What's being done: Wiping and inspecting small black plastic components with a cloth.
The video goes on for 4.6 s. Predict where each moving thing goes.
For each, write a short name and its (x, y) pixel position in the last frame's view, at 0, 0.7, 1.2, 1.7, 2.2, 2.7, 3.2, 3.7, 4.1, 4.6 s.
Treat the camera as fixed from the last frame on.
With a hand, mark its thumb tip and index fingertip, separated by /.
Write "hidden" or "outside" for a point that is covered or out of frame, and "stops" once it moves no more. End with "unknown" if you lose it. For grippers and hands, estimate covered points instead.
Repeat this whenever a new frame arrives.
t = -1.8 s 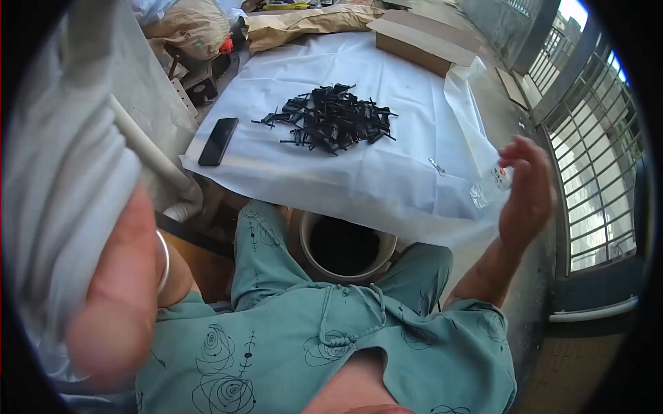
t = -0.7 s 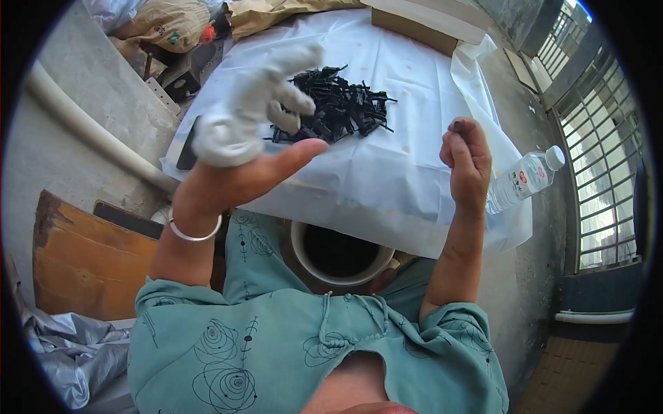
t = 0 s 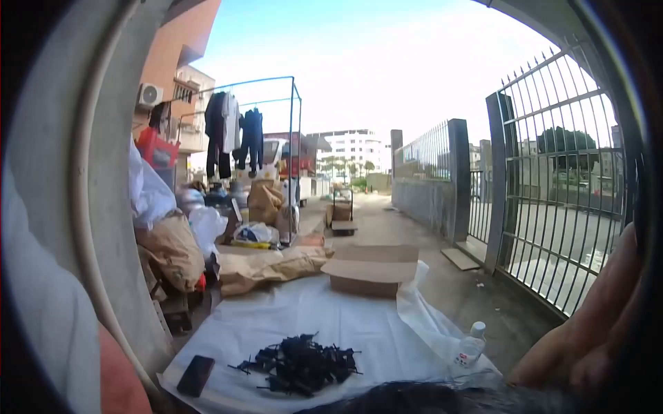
small black plastic part: hidden hidden hidden (288, 373) (305, 401) (313, 408) (309, 399) (316, 408) (318, 410) (301, 404)
left hand: (150, 381)/(43, 304) (295, 378)/(307, 374) (307, 375)/(305, 364) (297, 376)/(290, 364) (305, 401)/(307, 396) (313, 413)/(315, 409) (311, 403)/(309, 392) (317, 413)/(314, 401) outside/(316, 402) (308, 408)/(303, 397)
right hand: (594, 345)/(606, 322) (368, 369)/(361, 372) outside outside (329, 398)/(330, 393) (334, 413)/(333, 412) outside/(320, 407) (329, 411)/outside (321, 412)/outside outside

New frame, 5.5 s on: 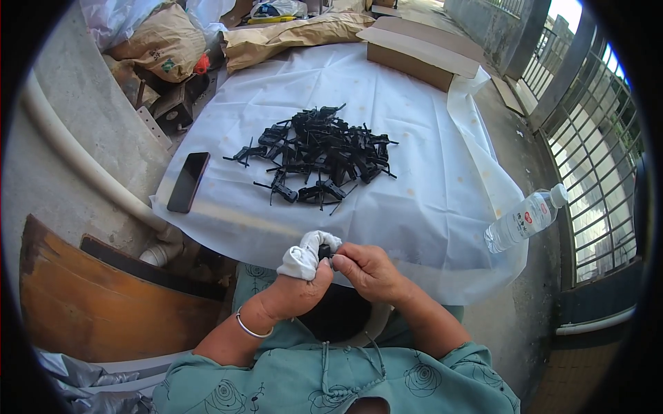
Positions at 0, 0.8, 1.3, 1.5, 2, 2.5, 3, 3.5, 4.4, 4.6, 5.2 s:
small metal trimming tool: hidden hidden hidden (297, 245) (297, 252) (296, 258) (296, 264) hidden hidden hidden hidden
small black plastic part: (334, 190) (341, 199) (287, 255) (270, 248) (275, 259) (266, 255) (258, 251) (267, 259) hidden hidden hidden
small black plastic part: (308, 194) (308, 194) (308, 194) (308, 194) (308, 194) (308, 194) (308, 194) (308, 194) (301, 215) (300, 220) (313, 239)
left hand: (326, 263)/(334, 246) (262, 230)/(271, 222) (287, 260)/(292, 248) (276, 252)/(279, 237) (280, 267)/(283, 243) (286, 264)/(284, 242) (267, 260)/(268, 236) (274, 268)/(281, 254) (281, 239)/(279, 223) (296, 230)/(293, 213) (313, 249)/(313, 230)
right hand: (334, 259)/(338, 266) (346, 205)/(357, 200) (308, 250)/(318, 259) (298, 246)/(300, 246) (294, 244)/(308, 247) (293, 246)/(303, 265) (294, 263)/(292, 258) (280, 265)/(289, 270) (327, 200)/(323, 194) (322, 240)/(315, 231) (324, 240)/(329, 249)

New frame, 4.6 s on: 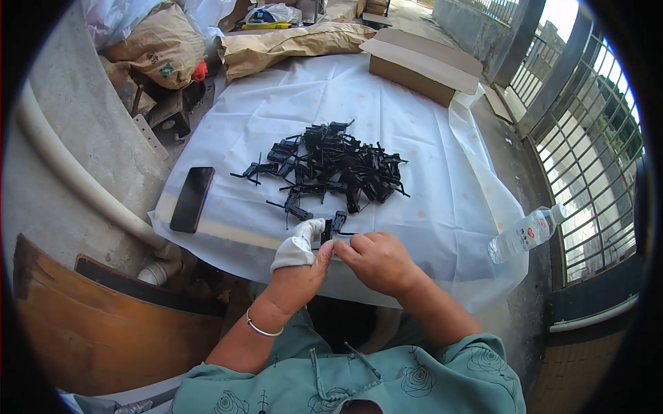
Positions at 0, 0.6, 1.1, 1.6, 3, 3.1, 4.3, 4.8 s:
small black plastic part: (327, 232) (343, 250) (339, 258) (337, 259) hidden hidden hidden hidden
small black plastic part: (340, 220) (340, 220) (340, 220) (340, 220) (340, 220) (340, 220) (335, 249) (340, 257)
left hand: (325, 242)/(320, 224) (342, 260)/(341, 241) (341, 263)/(340, 245) (336, 264)/(340, 238) (342, 273)/(347, 258) (341, 269)/(346, 255) (332, 254)/(331, 238) (339, 268)/(337, 247)
right hand: (351, 250)/(343, 243) (354, 251)/(357, 259) (343, 253)/(343, 266) (350, 266)/(350, 259) (370, 239)/(370, 243) (369, 237)/(370, 239) (343, 277)/(345, 271) (349, 266)/(348, 270)

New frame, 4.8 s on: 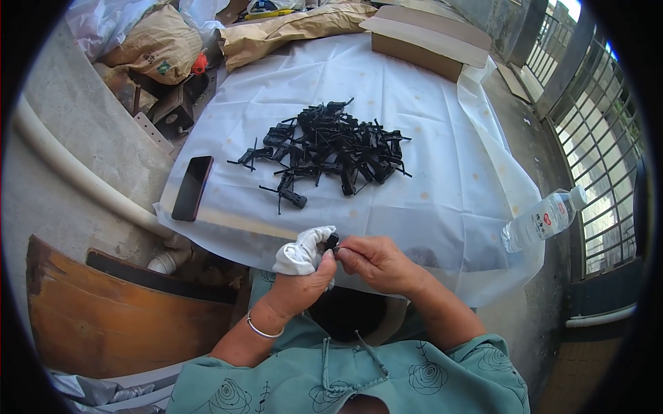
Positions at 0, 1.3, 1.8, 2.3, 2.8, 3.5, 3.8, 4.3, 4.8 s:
small metal trimming tool: hidden hidden hidden (357, 227) (361, 240) (367, 261) (369, 255) (372, 247) (374, 239)
small black plastic part: (331, 243) (325, 248) (302, 251) hidden hidden hidden hidden hidden hidden
small black plastic part: (291, 196) (291, 196) (308, 216) (325, 234) (370, 219) (349, 236) (346, 239) (340, 242) (336, 239)
left hand: (332, 255)/(331, 233) (330, 259)/(337, 237) (297, 216)/(300, 192) (314, 230)/(317, 220) (324, 214)/(323, 200) (345, 245)/(347, 227) (347, 253)/(347, 231) (346, 251)/(343, 228) (340, 247)/(346, 221)
right hand: (341, 253)/(341, 257) (340, 255)/(344, 259) (365, 246)/(375, 253) (346, 243)/(355, 228) (373, 230)/(380, 218) (346, 255)/(360, 248) (356, 242)/(362, 251) (345, 243)/(345, 254) (361, 247)/(362, 242)

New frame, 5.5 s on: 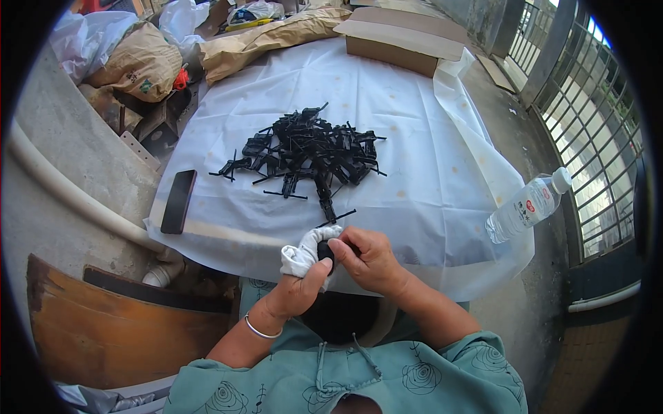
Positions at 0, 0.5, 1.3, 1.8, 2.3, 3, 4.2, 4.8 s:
small black plastic part: (327, 205) (327, 205) (324, 212) (330, 231) (326, 231) (320, 236) hidden hidden
small black plastic part: (289, 184) (289, 184) (289, 184) (289, 184) (289, 184) (289, 184) (340, 229) (330, 234)
left hand: (328, 260)/(336, 240) (325, 260)/(330, 241) (324, 224)/(312, 206) (330, 246)/(332, 227) (326, 240)/(324, 220) (324, 247)/(330, 229) (336, 245)/(340, 227) (332, 245)/(332, 228)
right hand: (330, 246)/(339, 249) (326, 254)/(333, 262) (344, 236)/(346, 228) (336, 235)/(342, 243) (332, 235)/(331, 242) (332, 244)/(338, 248) (335, 233)/(346, 230) (338, 235)/(342, 242)

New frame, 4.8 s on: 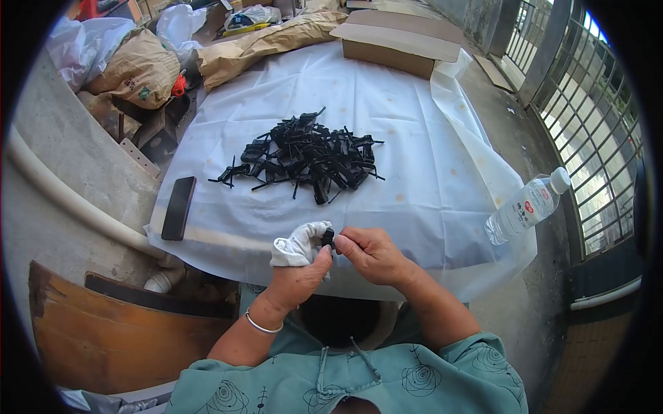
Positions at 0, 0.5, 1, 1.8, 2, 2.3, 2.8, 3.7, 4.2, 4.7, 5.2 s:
small metal trimming tool: hidden hidden (349, 238) (359, 231) (361, 229) (356, 233) hidden hidden hidden hidden (353, 236)
small black plastic part: (328, 239) (326, 239) (328, 241) (348, 283) hidden hidden hidden hidden hidden hidden hidden
small black plastic part: hidden hidden hidden hidden hidden (327, 204) (334, 220) (337, 229) (332, 227) (331, 229) (321, 228)
left hand: (331, 250)/(331, 233) (328, 247)/(324, 223) (331, 251)/(339, 231) (318, 243)/(329, 224) (303, 194)/(318, 176) (328, 213)/(326, 194) (335, 231)/(331, 217) (336, 243)/(338, 223) (333, 239)/(330, 219) (334, 239)/(331, 218) (321, 236)/(326, 215)
right hand: (337, 240)/(342, 247) (330, 238)/(332, 248) (335, 245)/(340, 244) (361, 248)/(375, 258) (350, 234)/(361, 242) (341, 242)/(344, 230) (329, 263)/(330, 252) (341, 233)/(347, 243) (336, 227)/(340, 240) (336, 226)/(341, 237) (342, 238)/(345, 233)

